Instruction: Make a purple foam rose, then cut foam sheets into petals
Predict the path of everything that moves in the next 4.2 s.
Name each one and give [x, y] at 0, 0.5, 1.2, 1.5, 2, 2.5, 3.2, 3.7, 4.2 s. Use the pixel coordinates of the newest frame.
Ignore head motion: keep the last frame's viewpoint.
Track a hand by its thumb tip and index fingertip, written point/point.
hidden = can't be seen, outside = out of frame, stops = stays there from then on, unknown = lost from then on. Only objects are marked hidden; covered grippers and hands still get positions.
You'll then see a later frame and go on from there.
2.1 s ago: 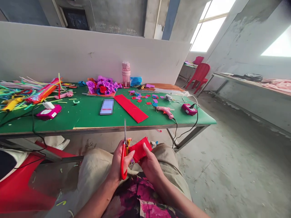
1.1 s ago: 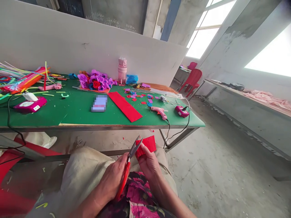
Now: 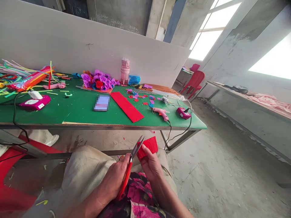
scissors with red and yellow handles: [130, 160] [130, 162] [130, 163] [127, 161] [123, 150] [123, 152] [121, 172] [122, 171] [123, 171]
small red foam petal piece: [148, 147] [149, 147] [150, 148] [149, 148] [137, 156] [138, 155] [144, 154] [143, 155] [142, 156]
left hand: [128, 168]/[133, 161] [128, 168]/[133, 162] [130, 171]/[133, 167] [130, 169]/[130, 170] [130, 158]/[129, 148] [131, 159]/[128, 148] [117, 180]/[124, 166] unknown
right hand: [143, 145]/[145, 142] [143, 146]/[145, 142] [144, 147]/[145, 145] [143, 148]/[144, 147] [130, 160]/[132, 160] [132, 156]/[130, 154] [139, 154]/[137, 154] [137, 156]/[136, 156] [137, 158]/[135, 157]

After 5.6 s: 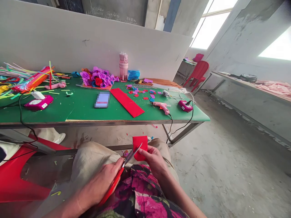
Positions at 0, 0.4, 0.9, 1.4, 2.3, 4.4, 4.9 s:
scissors with red and yellow handles: [123, 165] [123, 165] [123, 165] [121, 169] hidden hidden [118, 125]
small red foam petal piece: [140, 148] [140, 149] [139, 150] [137, 153] [137, 153] [135, 148] [128, 120]
small red foam rectangle: hidden hidden hidden hidden hidden [130, 137] [121, 113]
left hand: [118, 175]/[125, 169] [117, 172]/[126, 162] [115, 174]/[126, 161] [110, 178]/[122, 172] unknown
right hand: [139, 149]/[137, 151] [138, 150]/[136, 152] [137, 152]/[135, 154] [136, 155]/[134, 157] [138, 152]/[135, 156] [133, 142]/[132, 147] [125, 115]/[126, 121]

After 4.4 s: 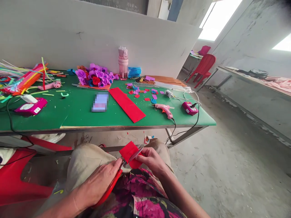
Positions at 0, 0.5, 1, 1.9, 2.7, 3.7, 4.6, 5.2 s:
scissors with red and yellow handles: hidden [116, 134] [115, 126] [127, 125] [120, 125] [130, 143] [129, 144] [128, 145]
small red foam petal piece: [135, 162] [127, 129] [126, 123] [132, 139] [135, 129] [148, 132] stops
small red foam rectangle: [129, 151] [119, 122] [118, 118] [115, 114] stops
right hand: [133, 156]/[132, 160] [124, 124]/[125, 129] [123, 119]/[123, 120] [131, 137]/[125, 125] [133, 126]/[132, 128] [146, 130]/[144, 131] stops

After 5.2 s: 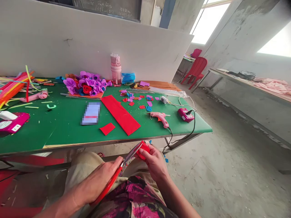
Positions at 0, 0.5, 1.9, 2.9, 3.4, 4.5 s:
scissors with red and yellow handles: [122, 165] [121, 166] [114, 161] [114, 154] [118, 166] [120, 168]
small red foam petal piece: [143, 150] [143, 150] [139, 154] [128, 157] [136, 155] [136, 158]
left hand: [115, 174]/[122, 173] [118, 177]/[121, 175] [118, 167]/[120, 158] [125, 158]/[120, 148] [119, 172]/[123, 166] [114, 176]/[123, 167]
right hand: [140, 149]/[139, 147] [140, 149]/[139, 149] [136, 154]/[136, 153] [135, 151]/[128, 155] [135, 152]/[135, 155] [133, 156]/[132, 156]

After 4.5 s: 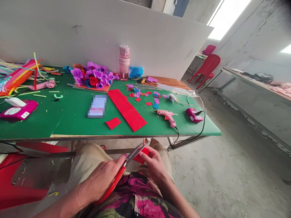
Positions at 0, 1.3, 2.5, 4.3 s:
scissors with red and yellow handles: [125, 163] [117, 160] [122, 152] hidden
small red foam petal piece: [141, 155] [143, 154] [134, 159] [140, 155]
left hand: [119, 171]/[127, 162] [120, 166]/[123, 159] [131, 160]/[128, 150] unknown
right hand: [139, 153]/[138, 152] [141, 150]/[141, 152] [132, 160]/[131, 159] [140, 150]/[139, 151]

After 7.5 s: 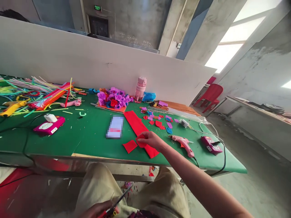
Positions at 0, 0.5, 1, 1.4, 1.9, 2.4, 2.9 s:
small red foam petal piece: [141, 142] [148, 165] [171, 176] [174, 184] [182, 188] [182, 189] [186, 195]
long red foam strip: [140, 130] [140, 130] [140, 130] [142, 130] [149, 137] [148, 136] [142, 126]
right hand: [136, 140]/[139, 141] [145, 159]/[146, 163] [171, 169]/[169, 175] [175, 176]/[171, 182] [181, 182]/[176, 185] [182, 182]/[177, 185] [186, 186]/[181, 192]

